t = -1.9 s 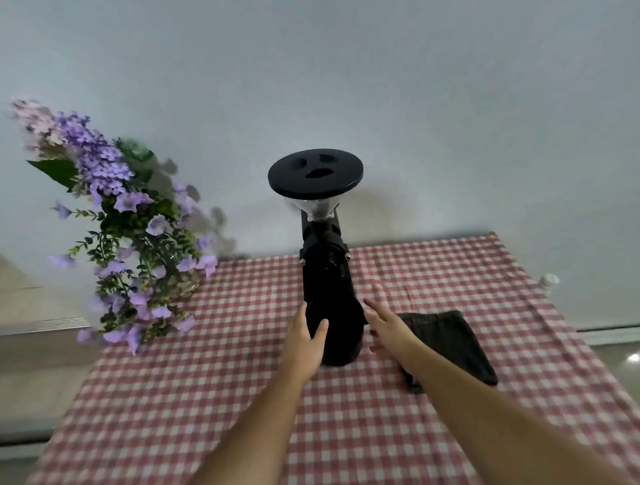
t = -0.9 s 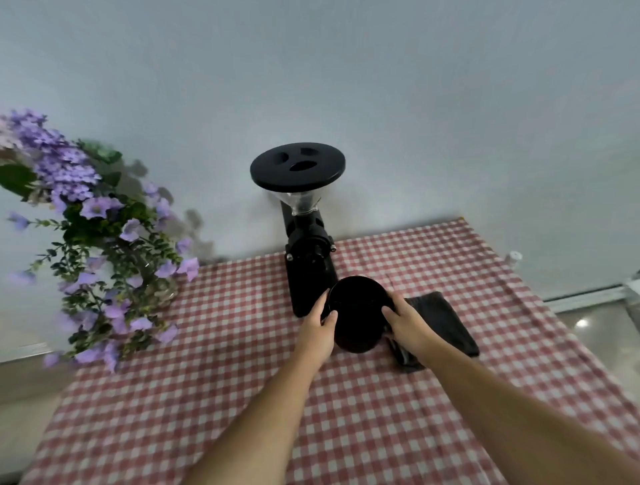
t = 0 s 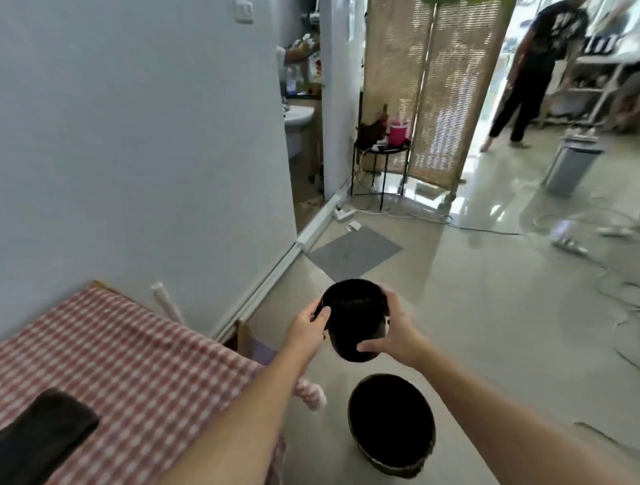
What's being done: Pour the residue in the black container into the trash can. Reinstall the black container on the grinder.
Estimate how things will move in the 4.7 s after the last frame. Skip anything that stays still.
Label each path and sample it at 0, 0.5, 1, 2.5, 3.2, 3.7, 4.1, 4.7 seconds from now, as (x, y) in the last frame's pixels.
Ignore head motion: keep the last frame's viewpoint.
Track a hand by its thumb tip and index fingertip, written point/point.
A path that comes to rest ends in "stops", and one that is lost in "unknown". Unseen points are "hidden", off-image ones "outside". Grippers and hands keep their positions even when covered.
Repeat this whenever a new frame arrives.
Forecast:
black round container: (355, 319) (421, 380) (409, 437) (405, 428) (407, 431) (404, 387) (365, 319) (90, 394)
left hand: (329, 310)/(327, 297) (434, 357)/(408, 337) (409, 417)/(395, 384) (405, 389)/(393, 387) (406, 389)/(396, 391) (415, 374)/(384, 343) (379, 339)/(341, 290) (63, 457)/outside
right hand: (356, 351)/(372, 290) (425, 387)/(445, 347) (407, 417)/(427, 394) (419, 391)/(413, 391) (417, 391)/(414, 396) (417, 366)/(436, 348) (384, 332)/(382, 287) (75, 439)/(45, 354)

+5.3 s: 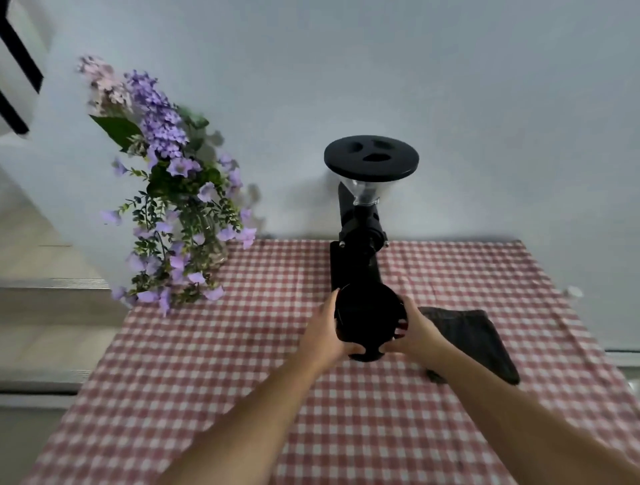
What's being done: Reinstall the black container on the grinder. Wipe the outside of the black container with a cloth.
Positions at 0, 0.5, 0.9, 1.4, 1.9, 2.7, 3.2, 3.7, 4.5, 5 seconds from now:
black round container: (369, 320) (368, 327) (341, 325) (341, 325) (341, 325) (341, 325) (360, 358) (367, 359) (361, 350) (362, 347)
dark gray cloth: (470, 343) (470, 343) (470, 343) (467, 342) (472, 309) (375, 322) (371, 326) (374, 322) (381, 322) (388, 322)
left hand: (371, 346)/(343, 286) (374, 333)/(340, 282) (451, 327)/(440, 285) (448, 357)/(439, 329) (449, 325)/(442, 289) (338, 329)/(333, 294) (367, 348)/(351, 319) (381, 365)/(359, 294) (378, 356)/(361, 296) (380, 363)/(361, 298)
right hand: (377, 347)/(392, 294) (382, 345)/(391, 294) (468, 321)/(471, 299) (490, 343)/(480, 337) (502, 306)/(485, 289) (400, 316)/(403, 291) (382, 338)/(370, 307) (373, 336)/(366, 315) (376, 325)/(376, 304) (393, 336)/(377, 337)

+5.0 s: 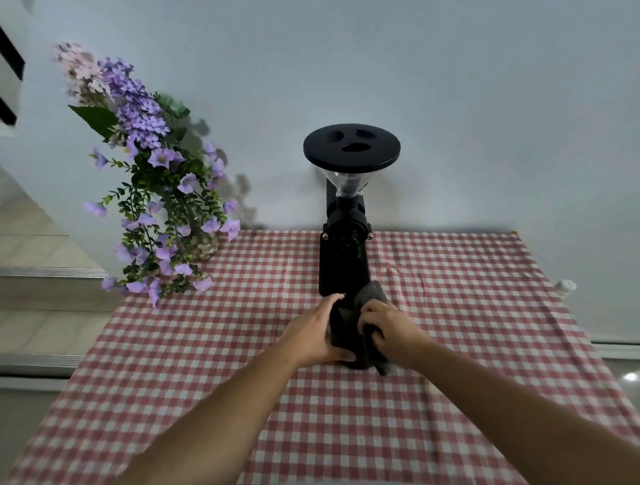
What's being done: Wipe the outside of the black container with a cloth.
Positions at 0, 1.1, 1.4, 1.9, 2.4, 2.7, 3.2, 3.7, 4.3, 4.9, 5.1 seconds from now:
dark gray cloth: (368, 315) (361, 317) (360, 313) (369, 320) (366, 317) (366, 322) (368, 316) (367, 317) (369, 322) (380, 326) (380, 334)
left hand: (358, 356)/(343, 290) (364, 359)/(344, 292) (361, 361)/(355, 287) (365, 362)/(353, 288) (364, 363)/(355, 293) (368, 363)/(354, 289) stops
right hand: (374, 329)/(358, 330) (351, 336)/(353, 311) (348, 333)/(349, 309) (371, 321)/(353, 315) (365, 316)/(349, 313) (364, 332)/(347, 332) (370, 326)/(352, 321) (378, 329)/(354, 324) (383, 332)/(357, 333) (376, 326)/(361, 309) (367, 340)/(359, 323)

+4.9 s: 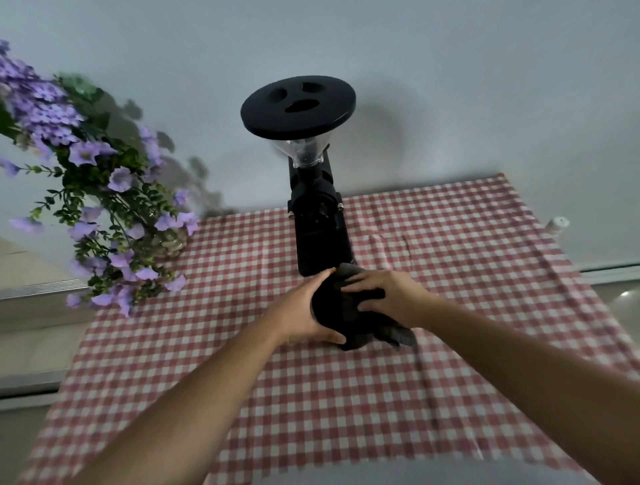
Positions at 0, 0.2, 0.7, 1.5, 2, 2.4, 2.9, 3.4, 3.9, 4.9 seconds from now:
black round container: (336, 313) (332, 310) (336, 313) (349, 309) (353, 310) stops
dark gray cloth: (363, 303) (363, 312) (364, 311) (391, 330) (399, 353) (394, 363) (380, 330) (397, 354) (414, 336) (387, 300)
left hand: (348, 340)/(332, 265) (349, 340)/(335, 264) (347, 339)/(339, 267) (358, 344)/(347, 262) (366, 339)/(354, 261) (368, 336)/(351, 261) (371, 337)/(353, 261) (370, 340)/(355, 261) (370, 340)/(340, 261) (362, 337)/(343, 261)
right hand: (358, 304)/(341, 288) (350, 320)/(340, 303) (353, 304)/(341, 297) (374, 316)/(362, 311) (365, 324)/(354, 323) (368, 322)/(359, 324) (373, 317)/(356, 302) (379, 325)/(360, 320) (394, 312)/(372, 313) (390, 291)/(371, 274)

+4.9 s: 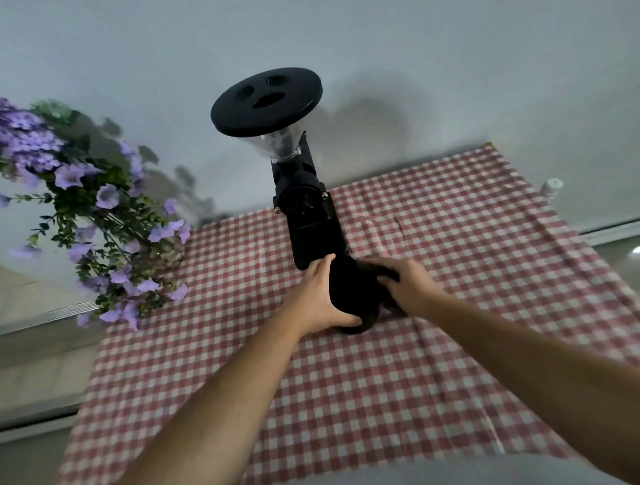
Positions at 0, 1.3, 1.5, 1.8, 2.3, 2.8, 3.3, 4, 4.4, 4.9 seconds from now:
dark gray cloth: (382, 282) (375, 285) (383, 297) (388, 326) (402, 304) (408, 281) (383, 263) (388, 309) (383, 306) (375, 273)
left hand: (361, 321)/(335, 249) (351, 325)/(329, 250) (331, 321)/(333, 245) (360, 322)/(337, 245) (348, 327)/(342, 245) (369, 316)/(350, 239) (382, 304)/(335, 252) (373, 297)/(321, 250) (361, 320)/(343, 251) (373, 313)/(336, 247)
right hand: (384, 273)/(364, 258) (379, 271)/(365, 261) (385, 276)/(369, 267) (394, 309)/(372, 296) (406, 288)/(385, 284) (414, 264)/(392, 264) (392, 258)/(376, 242) (401, 309)/(380, 290) (398, 304)/(377, 286) (391, 275)/(371, 254)

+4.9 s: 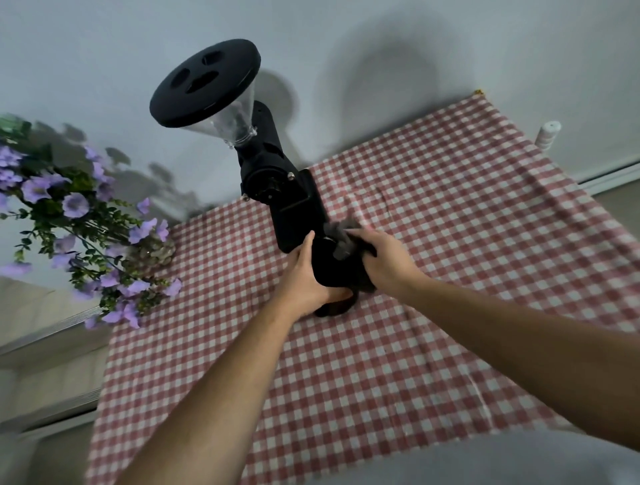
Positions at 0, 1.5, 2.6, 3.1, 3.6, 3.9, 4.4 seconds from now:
black round container: (333, 275) (330, 290) (327, 293) (326, 295) (324, 300) (326, 296) (325, 294)
dark gray cloth: (351, 250) (334, 257) (336, 267) (328, 271) (340, 294) (326, 266) (326, 262)
left hand: (352, 291)/(311, 228) (349, 320)/(317, 246) (352, 318)/(315, 251) (352, 316)/(312, 252) (353, 317)/(314, 255) (354, 315)/(307, 251) (354, 315)/(306, 251)
right hand: (367, 250)/(345, 230) (349, 276)/(333, 270) (332, 272)/(321, 265) (333, 283)/(321, 276) (334, 295)/(322, 295) (334, 272)/(321, 273) (342, 274)/(331, 278)

